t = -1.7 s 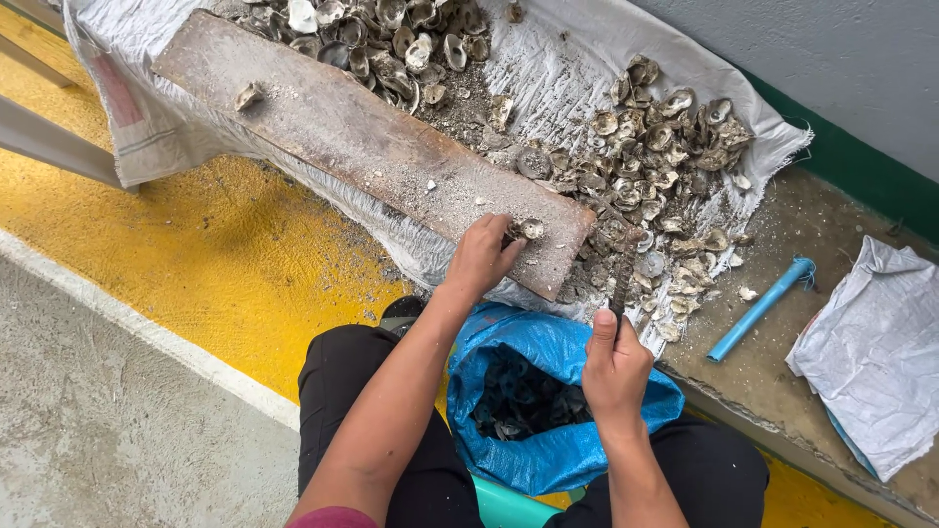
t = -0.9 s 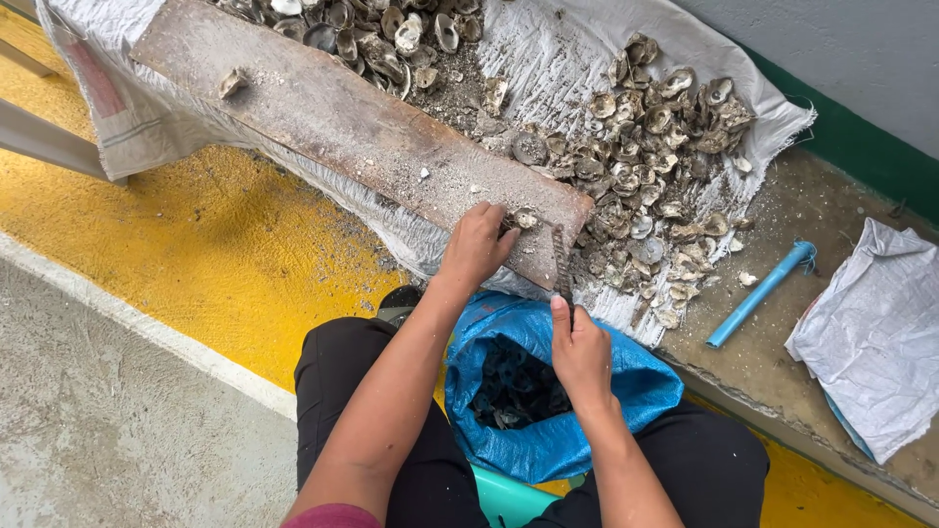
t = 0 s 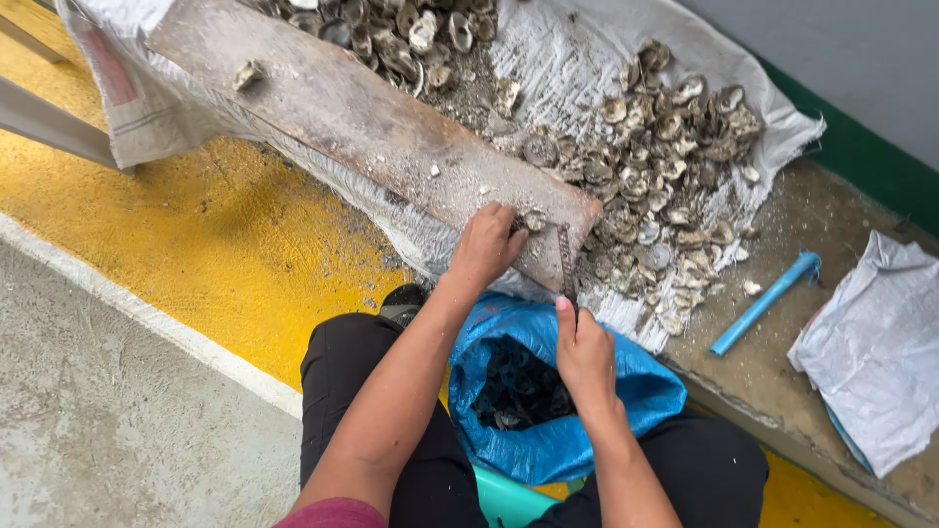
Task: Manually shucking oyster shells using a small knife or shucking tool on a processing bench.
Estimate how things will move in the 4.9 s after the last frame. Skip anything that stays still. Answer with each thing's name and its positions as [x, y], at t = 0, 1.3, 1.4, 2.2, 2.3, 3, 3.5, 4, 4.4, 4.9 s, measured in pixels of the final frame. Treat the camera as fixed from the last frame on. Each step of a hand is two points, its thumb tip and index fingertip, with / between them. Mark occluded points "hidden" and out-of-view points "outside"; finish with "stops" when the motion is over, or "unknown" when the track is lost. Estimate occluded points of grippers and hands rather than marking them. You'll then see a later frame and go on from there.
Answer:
small oyster shell: [533, 221] [536, 227] [536, 226] [534, 223] [535, 228] [536, 229] [537, 224] [532, 202] [544, 208] [534, 204]
rebar pick tool with black handle: [568, 276] [573, 281] [568, 283] [583, 277] [565, 285] [566, 283] [577, 278] [625, 283] [616, 286] [605, 290]
left hand: [525, 238]/[513, 226] [527, 239]/[517, 216] [527, 239]/[518, 216] [525, 239]/[515, 223] [526, 238]/[516, 221] [524, 231]/[515, 214] [528, 237]/[521, 215] [514, 195]/[517, 219] [518, 195]/[520, 221] [534, 221]/[521, 226]
right hand: [562, 303]/[569, 330] [567, 304]/[569, 334] [559, 306]/[564, 339] [570, 303]/[569, 326] [557, 309]/[564, 336] [556, 308]/[563, 337] [569, 305]/[569, 331] [611, 308]/[595, 342] [602, 311]/[585, 341] [595, 314]/[580, 345]

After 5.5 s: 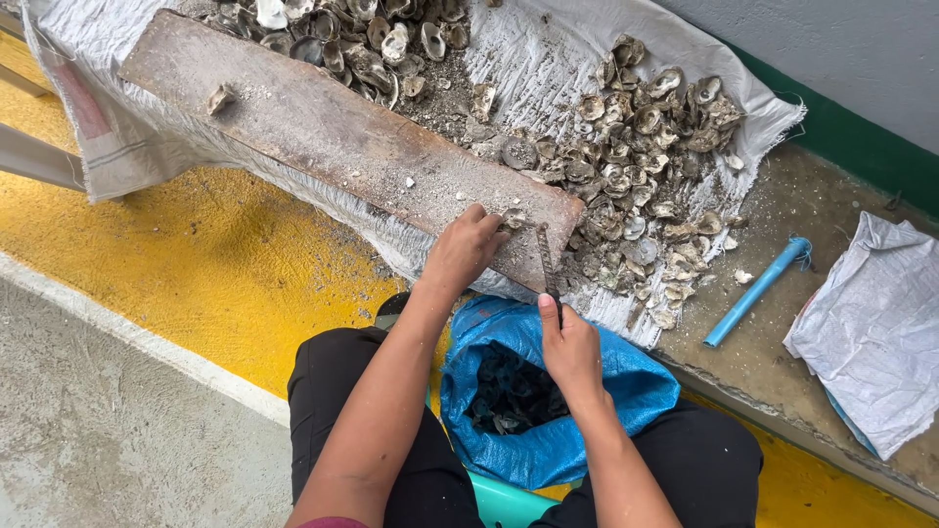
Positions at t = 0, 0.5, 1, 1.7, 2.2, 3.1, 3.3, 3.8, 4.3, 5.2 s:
rebar pick tool with black handle: [550, 276] [616, 280] [564, 266] [556, 272] [551, 260] [596, 264] [550, 261] [549, 256] [544, 255] [589, 255]
right hand: [543, 298]/[549, 332] [590, 304]/[577, 323] [553, 292]/[558, 316] [550, 296]/[557, 320] [555, 287]/[557, 319] [585, 291]/[573, 315] [550, 286]/[555, 313] [548, 281]/[554, 307] [545, 280]/[553, 310] [585, 281]/[578, 319]

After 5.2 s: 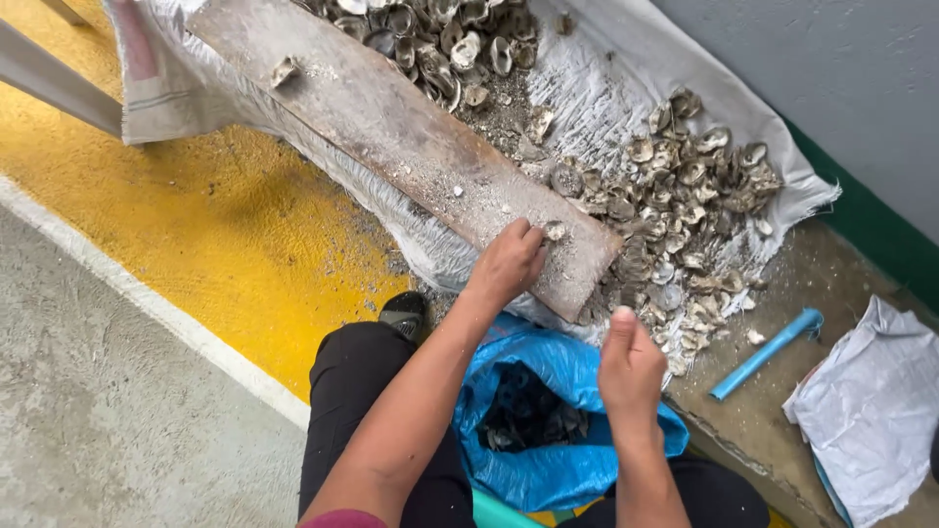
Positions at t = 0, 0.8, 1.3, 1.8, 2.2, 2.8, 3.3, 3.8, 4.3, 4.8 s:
small oyster shell: [555, 232] [547, 224] [550, 225] [546, 220] [542, 208] [542, 215] [571, 221] [559, 224] [563, 234] [558, 240]
rebar pick tool with black handle: [631, 286] [633, 284] [630, 282] [600, 271] [566, 266] [570, 272] [675, 299] [648, 311] [620, 307] [605, 311]
right hand: [625, 312]/[606, 347] [623, 310]/[606, 347] [614, 305]/[596, 336] [591, 292]/[586, 320] [567, 297]/[565, 318] [565, 295]/[566, 316] [667, 331]/[640, 362] [643, 341]/[619, 370] [617, 334]/[599, 368] [603, 335]/[591, 365]

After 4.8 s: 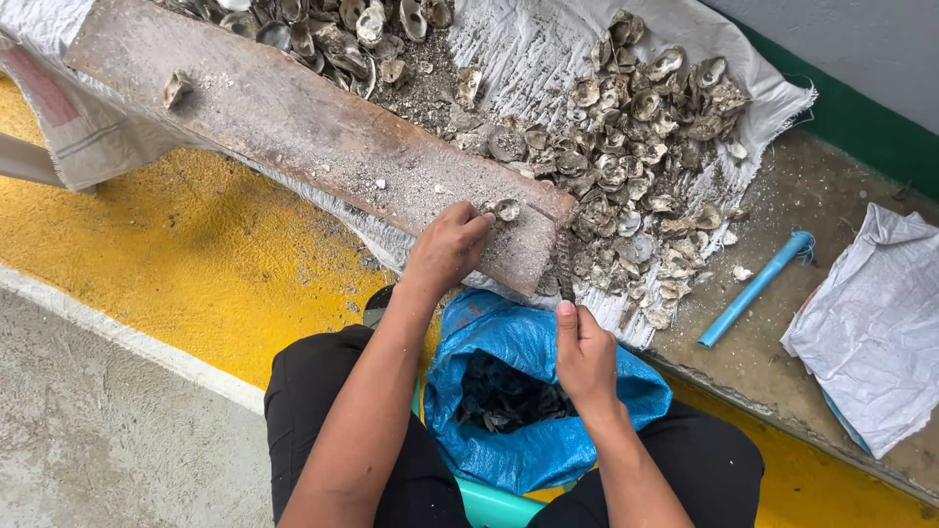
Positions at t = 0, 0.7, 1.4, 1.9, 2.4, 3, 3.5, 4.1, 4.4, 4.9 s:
rebar pick tool with black handle: [565, 277] [565, 269] [547, 269] [615, 271] [580, 262] [543, 267] [635, 267] [596, 273] [590, 271] [552, 262]
left hand: [492, 232]/[492, 222] [492, 229]/[490, 215] [490, 228]/[495, 216] [492, 226]/[492, 218] [491, 228]/[494, 217] [490, 228]/[494, 218] [478, 199]/[482, 210] [475, 197]/[476, 203] [491, 211]/[490, 208] [486, 230]/[493, 218]
right hand: [564, 303]/[561, 334] [586, 311]/[569, 333] [542, 289]/[549, 312] [603, 296]/[585, 332] [568, 287]/[569, 316] [540, 284]/[549, 308] [638, 291]/[608, 322] [595, 297]/[578, 336] [590, 297]/[576, 336] [547, 291]/[551, 324]

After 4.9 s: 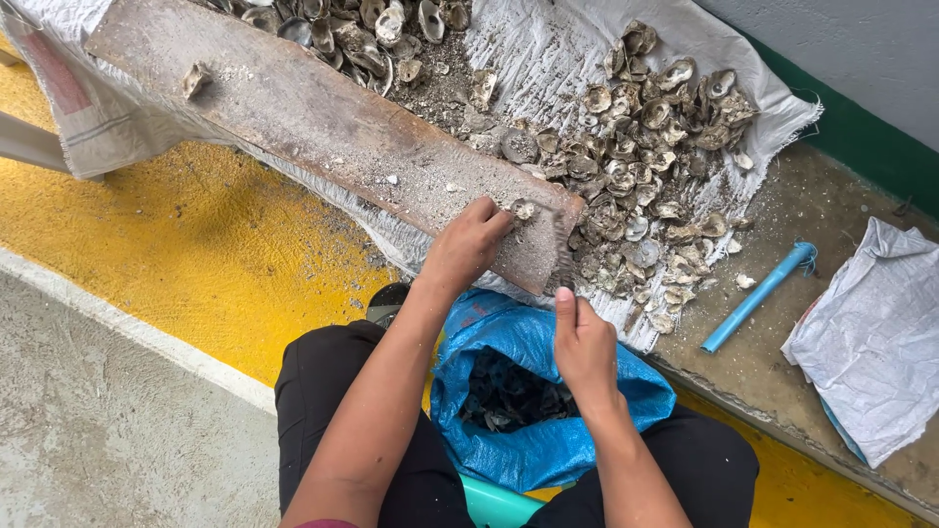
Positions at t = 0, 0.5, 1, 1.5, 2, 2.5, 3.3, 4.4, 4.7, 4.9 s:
rebar pick tool with black handle: [565, 267] [557, 262] [559, 271] [643, 278] [581, 263] [576, 271] [596, 279] [624, 275] [572, 272] [556, 269]
left hand: [501, 233]/[508, 222] [500, 233]/[509, 222] [500, 229]/[512, 220] [498, 229]/[510, 221] [501, 238]/[512, 228] [515, 236]/[508, 229] [513, 232]/[507, 222] [531, 226]/[530, 209] [515, 226]/[503, 224] [513, 225]/[503, 226]
right hand: [559, 295]/[561, 328] [553, 291]/[556, 323] [551, 287]/[555, 307] [627, 302]/[602, 327] [578, 292]/[569, 330] [577, 296]/[572, 330] [586, 302]/[576, 334] [623, 296]/[602, 335] [571, 295]/[569, 328] [555, 293]/[561, 321]

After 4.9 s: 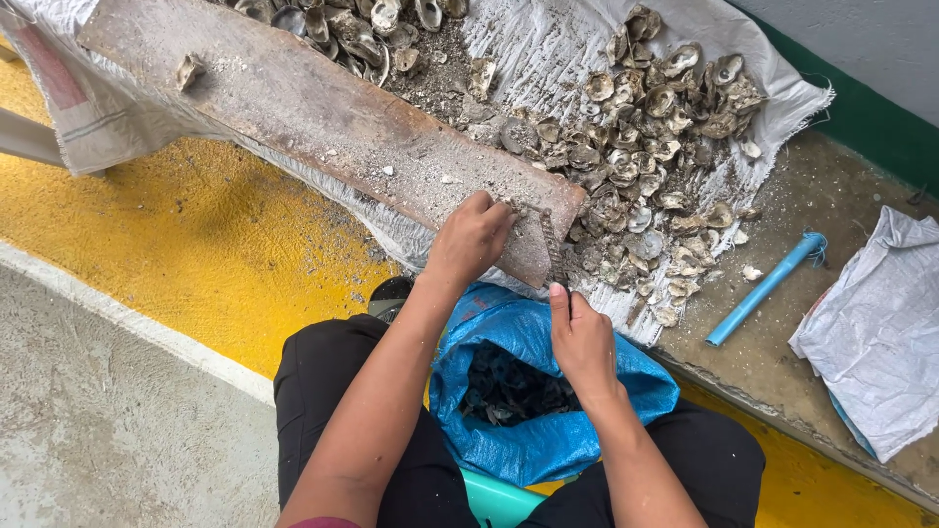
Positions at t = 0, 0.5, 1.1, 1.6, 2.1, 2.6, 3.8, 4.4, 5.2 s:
small oyster shell: [511, 208] [508, 211] [510, 205] [508, 207] [508, 203] [510, 202] [555, 228] [584, 271] [588, 282]
rebar pick tool with black handle: [556, 264] [555, 263] [554, 259] [554, 264] [550, 259] [606, 265] [653, 271] [650, 265] [632, 267]
left hand: [511, 220]/[501, 221] [512, 221]/[503, 221] [508, 224]/[503, 220] [509, 222]/[500, 223] [511, 227]/[505, 224] [508, 223]/[505, 218] [533, 231]/[537, 230] [555, 257]/[558, 264] [565, 267]/[562, 277]
right hand: [554, 288]/[562, 316] [554, 283]/[562, 314] [553, 284]/[560, 318] [553, 292]/[558, 319] [548, 289]/[556, 319] [600, 290]/[586, 326] [642, 294]/[624, 332] [603, 283]/[609, 263] [605, 292]/[607, 288]

